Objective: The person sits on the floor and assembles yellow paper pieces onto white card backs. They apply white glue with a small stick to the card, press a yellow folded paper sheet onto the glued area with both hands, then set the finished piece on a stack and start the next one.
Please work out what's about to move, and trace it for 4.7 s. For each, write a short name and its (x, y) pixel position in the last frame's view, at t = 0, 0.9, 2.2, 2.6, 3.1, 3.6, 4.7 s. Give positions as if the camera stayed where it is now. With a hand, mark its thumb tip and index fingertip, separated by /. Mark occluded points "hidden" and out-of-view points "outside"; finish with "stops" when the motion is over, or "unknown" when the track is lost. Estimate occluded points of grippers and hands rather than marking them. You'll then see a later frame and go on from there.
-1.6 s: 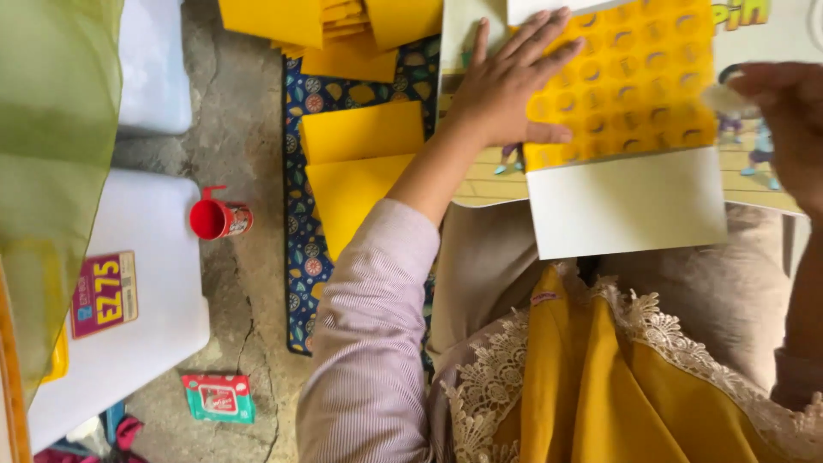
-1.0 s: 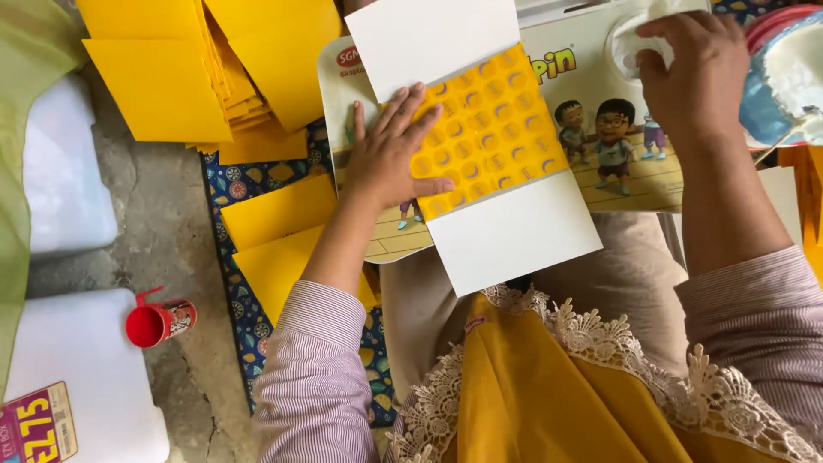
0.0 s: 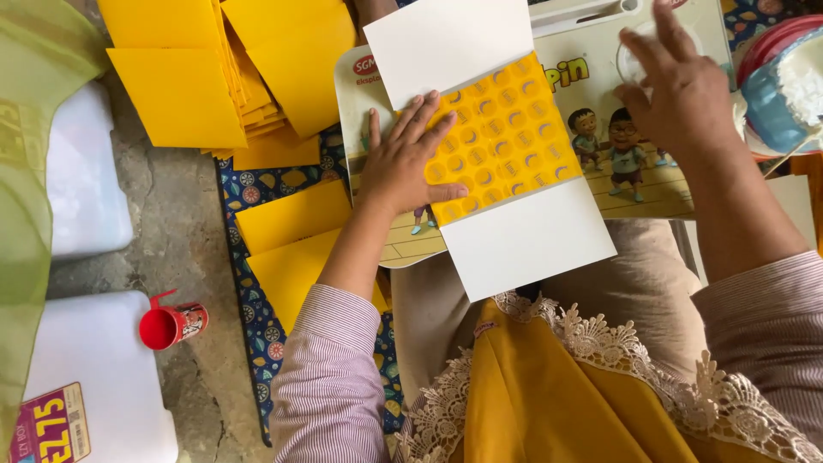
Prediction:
thin glue stick: (790, 153) (790, 153) (790, 153) (790, 153) (790, 153) (790, 153) outside
left hand: (471, 189)/(452, 113) (472, 187)/(455, 112) (455, 217)/(425, 151) (452, 233)/(426, 156) (503, 154)/(488, 104) (525, 150)/(506, 101) (523, 122)/(509, 90)
right hand: (629, 87)/(629, 32) (603, 102)/(572, 65) (487, 152)/(508, 74) (482, 161)/(503, 81) (529, 131)/(532, 72) (795, 194)/(779, 167) outside

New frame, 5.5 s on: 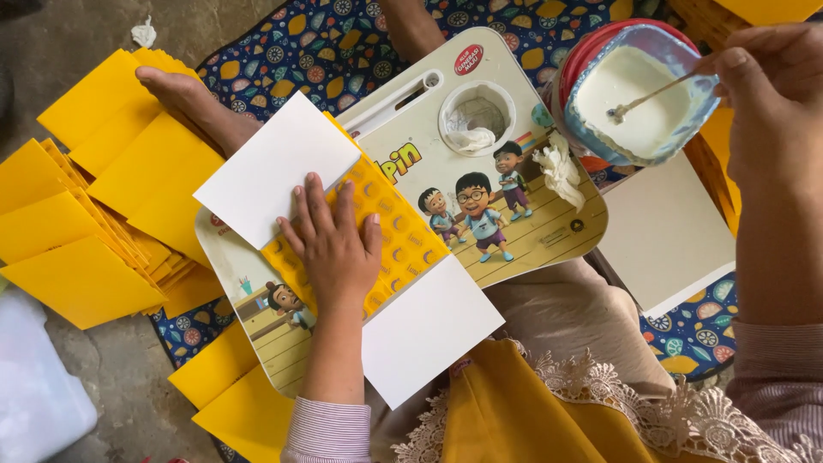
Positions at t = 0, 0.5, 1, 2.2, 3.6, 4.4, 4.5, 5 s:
yellow patterned paper bag with white flaps: (354, 240) (353, 237) (342, 245) (337, 249) (341, 244) stops
thin glue stick: (658, 91) (636, 96) (389, 156) (293, 122) (336, 156) (286, 103) (293, 105) (236, 153)
left hand: (371, 213)/(349, 181) (371, 212)/(349, 180) (358, 215)/(338, 188) (354, 216)/(324, 187) (354, 210)/(325, 185) (361, 208)/(329, 182) (361, 209)/(331, 182) (359, 211)/(315, 182)
right hand: (734, 46)/(744, 41) (706, 54)/(707, 48) (415, 154)/(420, 155) (300, 118)/(290, 121) (344, 150)/(334, 155) (294, 89)/(296, 102) (299, 96)/(301, 104) (239, 146)/(238, 156)

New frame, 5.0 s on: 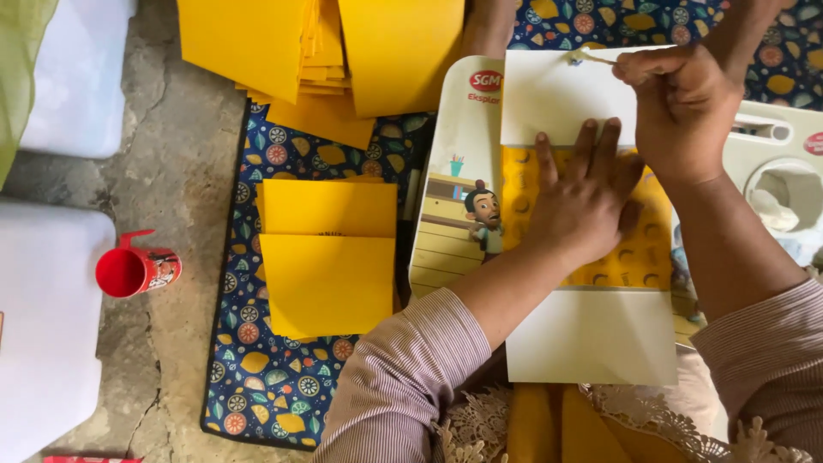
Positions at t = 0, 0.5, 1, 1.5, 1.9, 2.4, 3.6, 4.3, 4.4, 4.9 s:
thin glue stick: (607, 62) (525, 65) (711, 124) (684, 101) (685, 21) (536, 108) (538, 78) (581, 39) (603, 42) (737, 45)
left hand: (634, 205)/(635, 150) (638, 206)/(630, 145) (638, 200)/(633, 157) (638, 199)/(633, 156) (639, 200)/(632, 152) (632, 197)/(617, 174) (637, 205)/(632, 157) (641, 207)/(634, 161) stops
right hand: (637, 60)/(644, 70) (544, 65)/(543, 64) (760, 136)/(777, 143) (728, 99)/(738, 104) (740, 29)/(754, 27) (557, 85)/(564, 82) (565, 58)/(561, 64) (639, 12)/(621, 22) (649, 11)/(649, 17) outside/(801, 53)

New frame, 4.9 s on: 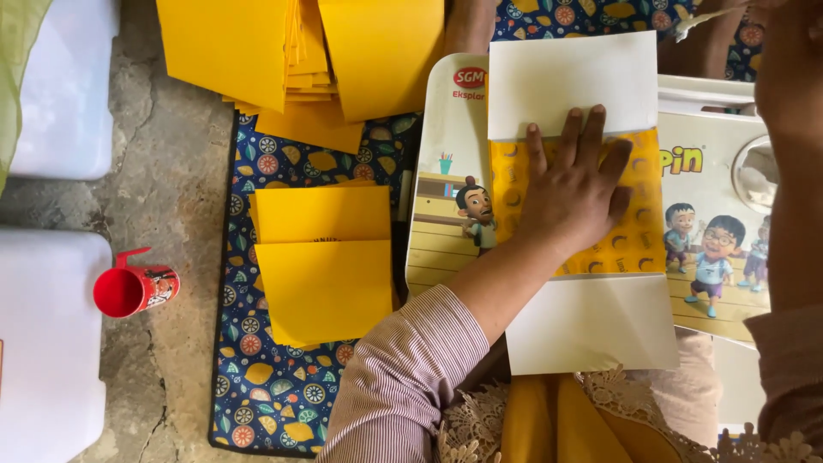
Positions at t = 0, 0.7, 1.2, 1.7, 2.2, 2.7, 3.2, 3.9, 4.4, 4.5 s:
thin glue stick: (715, 14) (673, 97) (778, 199) outside outside stops
left hand: (625, 188)/(619, 143) (622, 186)/(615, 143) (619, 191)/(615, 139) (620, 186)/(621, 140) (629, 187)/(624, 141) (618, 183)/(617, 140) (620, 184)/(618, 142) (604, 166)/(616, 127) (492, 97)/(459, 66) (485, 78)/(458, 58)
right hand: outside/(778, 17) (724, 61)/(727, 70) outside outside outside (802, 329)/(822, 322) (817, 325)/outside (640, 243)/(643, 227) (579, 219)/(591, 189) (578, 216)/(592, 185)

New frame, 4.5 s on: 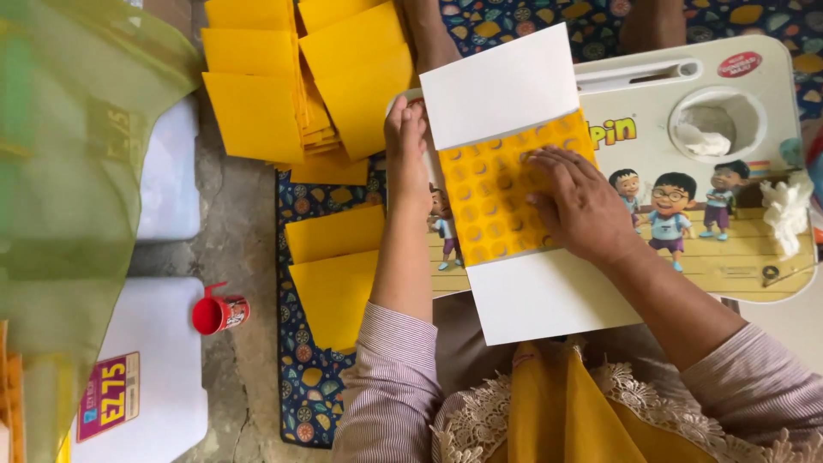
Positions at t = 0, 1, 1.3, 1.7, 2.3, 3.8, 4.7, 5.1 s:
yellow patterned paper bag with white flaps: (522, 188) (529, 193) (540, 191) (534, 196) (526, 202) (530, 188) (547, 196) (550, 203)
left hand: (409, 101)/(401, 89) (474, 89)/(484, 109) (512, 163)/(518, 130) (507, 166)/(512, 137) (515, 177)/(517, 128) (513, 165)/(479, 131) (499, 173)/(477, 122) (488, 180)/(451, 140)
right hand: (531, 196)/(536, 165) (617, 155)/(608, 133) (703, 131)/(675, 106) (510, 170)/(529, 101) (504, 184)/(521, 109) (505, 169)/(519, 101) (667, 75)/(642, 33) outside

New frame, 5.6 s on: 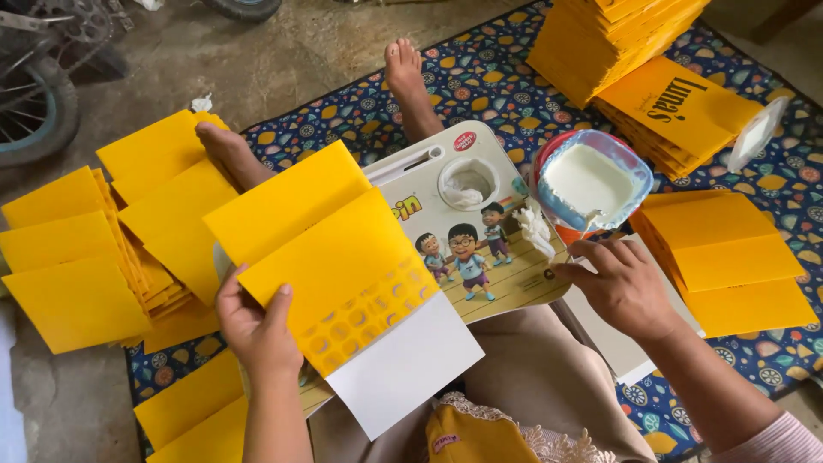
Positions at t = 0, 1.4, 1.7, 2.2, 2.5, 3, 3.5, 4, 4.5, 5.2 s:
yellow patterned paper bag with white flaps: (350, 289) (337, 257) (334, 250) (335, 252) (335, 250) (336, 254) (320, 255) stops
thin glue stick: (579, 239) (627, 176) (544, 233) (455, 251) (492, 296) (471, 247) (515, 222) (446, 253) (445, 267) (438, 253)
left hand: (284, 293)/(249, 271) (372, 334)/(335, 278) (369, 329)/(332, 270) (368, 329)/(336, 277) (373, 328)/(335, 271) (374, 329)/(335, 275) (343, 320)/(317, 273) (346, 330)/(330, 276) (345, 328)/(330, 274) (336, 312)/(326, 276)
right hand: (569, 273)/(561, 260) (650, 170)/(662, 166) (539, 242)/(552, 238) (441, 255)/(441, 259) (485, 303)/(480, 303) (456, 255)/(453, 256) (528, 235)/(546, 226) (438, 262)/(437, 266) (432, 276)/(426, 286) (427, 269)/(418, 271)

